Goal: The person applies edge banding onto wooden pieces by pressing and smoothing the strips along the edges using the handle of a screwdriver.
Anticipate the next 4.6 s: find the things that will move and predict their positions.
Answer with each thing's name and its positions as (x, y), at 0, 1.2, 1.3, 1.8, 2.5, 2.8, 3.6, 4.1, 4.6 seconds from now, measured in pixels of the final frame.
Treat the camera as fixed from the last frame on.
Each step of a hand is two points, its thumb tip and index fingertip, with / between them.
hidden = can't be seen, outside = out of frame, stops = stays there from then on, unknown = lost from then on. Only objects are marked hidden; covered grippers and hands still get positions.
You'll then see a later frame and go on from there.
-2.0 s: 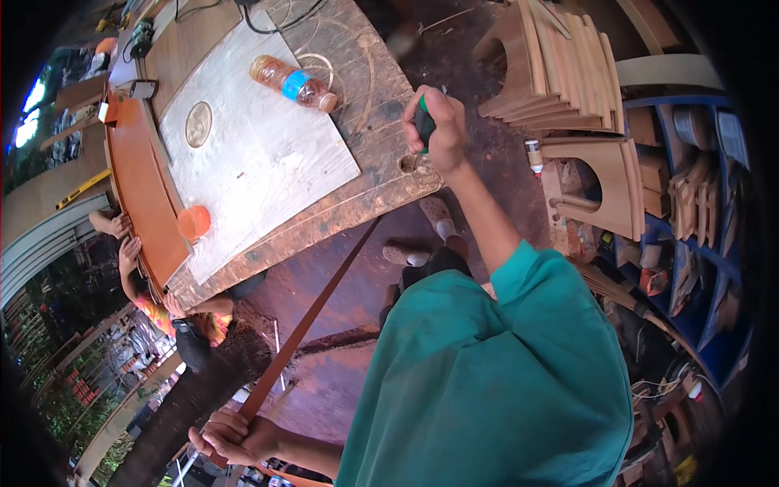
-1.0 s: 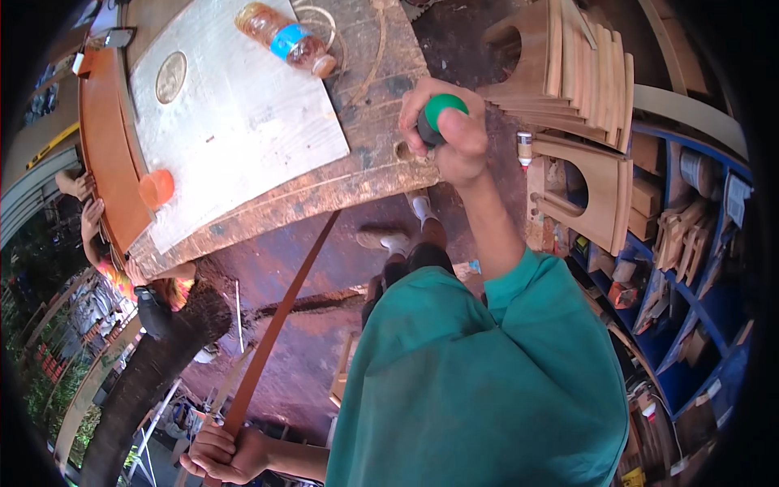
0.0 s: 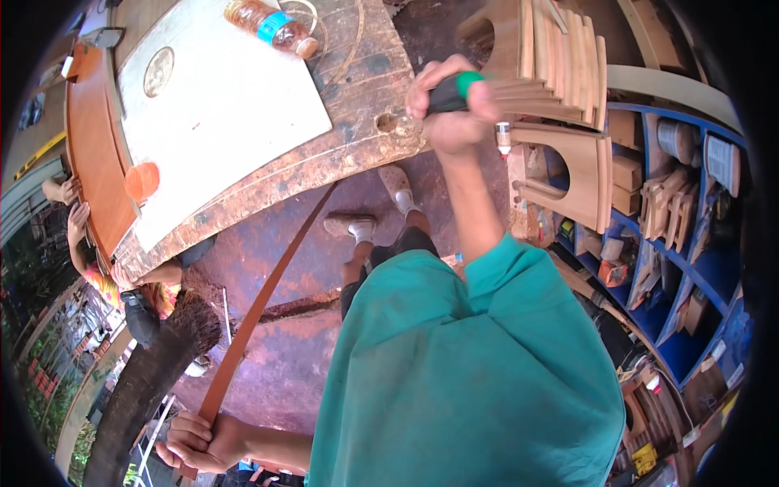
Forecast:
green and black handled screwdriver: (450, 94) (431, 96) (389, 125) (213, 317) (266, 347) (262, 353) (267, 350) (287, 321) (259, 293)
long reddish-brown wooden strip: (256, 312) (211, 356) (199, 371) (170, 435) (177, 461) (191, 465) (362, 264) (349, 181) (348, 156)
left hand: (168, 448)/(154, 435) (152, 397)/(142, 388) (150, 403)/(143, 396) (141, 446)/(124, 437) outside outside (216, 362)/(221, 353) (275, 349)/(283, 349) (285, 347)/(292, 353)
right hand: (475, 80)/(425, 88) (395, 93)/(405, 89) (356, 122)/(365, 117) (227, 343)/(233, 317) (274, 365)/(272, 346) (266, 364)/(246, 350) (296, 336)/(276, 335) (316, 304)/(295, 301) (290, 289)/(282, 276)

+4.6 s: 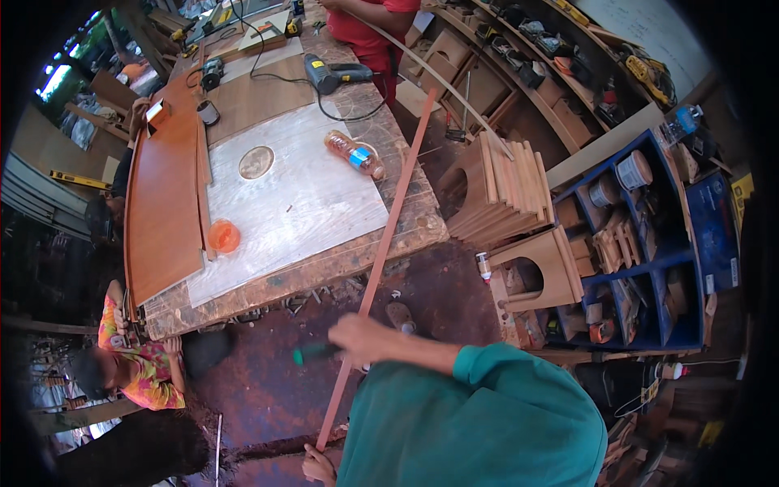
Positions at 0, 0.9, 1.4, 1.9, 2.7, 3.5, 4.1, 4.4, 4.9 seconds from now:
green and black handled screwdriver: (315, 353) (347, 137) (324, 167) (338, 133) (406, 198) (409, 138) (417, 103) (420, 114) (398, 222)
long reddish-brown wooden strip: (376, 273) (396, 290) (390, 297) (388, 290) (376, 301) (370, 290) (366, 281) (370, 288) (367, 309)
plastic bottle with blue label: (355, 153) (345, 168) (298, 180) stops
left hand: (311, 444)/(316, 455) (345, 448)/(353, 452) (335, 443)/(343, 449) (323, 436)/(330, 441) (303, 482)/outside (312, 483)/outside (314, 481)/(309, 486) outside (327, 473)/(339, 480)
right hand: (346, 351)/(341, 337) (338, 156)/(348, 161) (306, 151)/(320, 167) (331, 135)/(338, 156) (412, 206)/(422, 205) (415, 143)/(422, 149) (421, 103)/(428, 112) (422, 118)/(430, 122) (403, 232)/(415, 229)

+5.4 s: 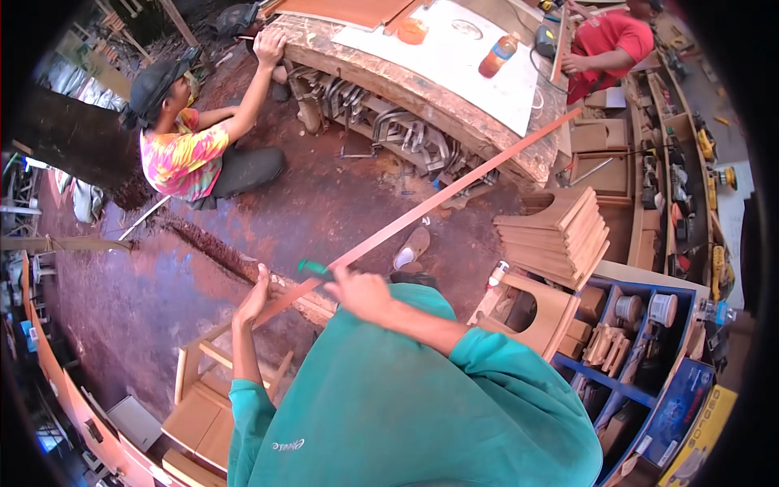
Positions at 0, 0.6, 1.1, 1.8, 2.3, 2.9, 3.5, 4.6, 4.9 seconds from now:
green and black handled screwdriver: (319, 270) (468, 187) (596, 178) (519, 127) (506, 113) (507, 121) (515, 104) (551, 42) (543, 54)
long reddish-brown wooden strip: (411, 217) (500, 178) (591, 107) outside outside outside outside stops
left hand: (259, 266)/(288, 293) (306, 305)/(295, 302) (330, 276)/(319, 272) (356, 194)/(344, 200) (339, 55)/(326, 62) (371, 20)/(357, 22) (365, 28)/(359, 20) (339, 44)/(335, 40) (344, 40)/(340, 36)
right hand: (330, 287)/(341, 270) (452, 206)/(467, 202) (580, 174)/(580, 177) (520, 137)/(529, 137) (506, 121)/(517, 123) (503, 129)/(516, 134) (503, 112)/(495, 114) (543, 54)/(532, 53) (539, 49)/(532, 49)

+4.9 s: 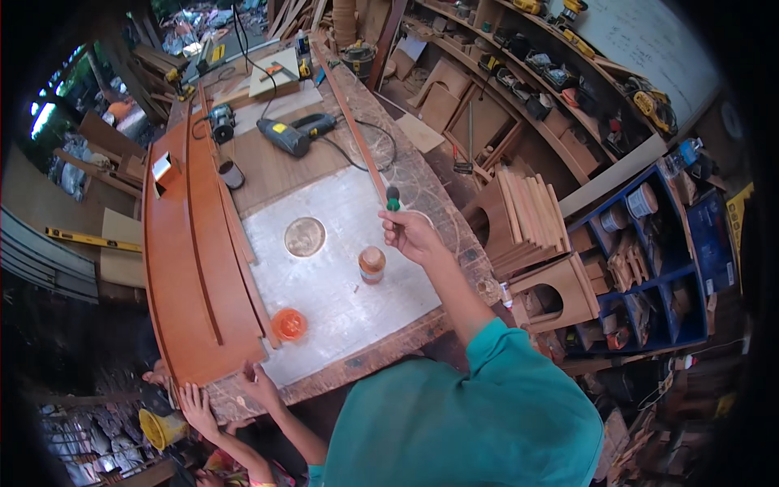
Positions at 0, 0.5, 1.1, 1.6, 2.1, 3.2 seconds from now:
green and black handled screwdriver: (393, 202) (402, 208) (410, 213) outside (401, 132) hidden
left hand: (253, 366)/(244, 361) (236, 342)/(228, 338) (241, 370)/(233, 365) (247, 317)/(233, 314) (248, 351)/(241, 347) (419, 232)/(404, 214)
right hand: (386, 204)/(379, 210) (434, 76)/(393, 81) (410, 197)/(402, 204) (434, 65)/(411, 63) (406, 144)/(400, 151) (543, 299)/(539, 306)

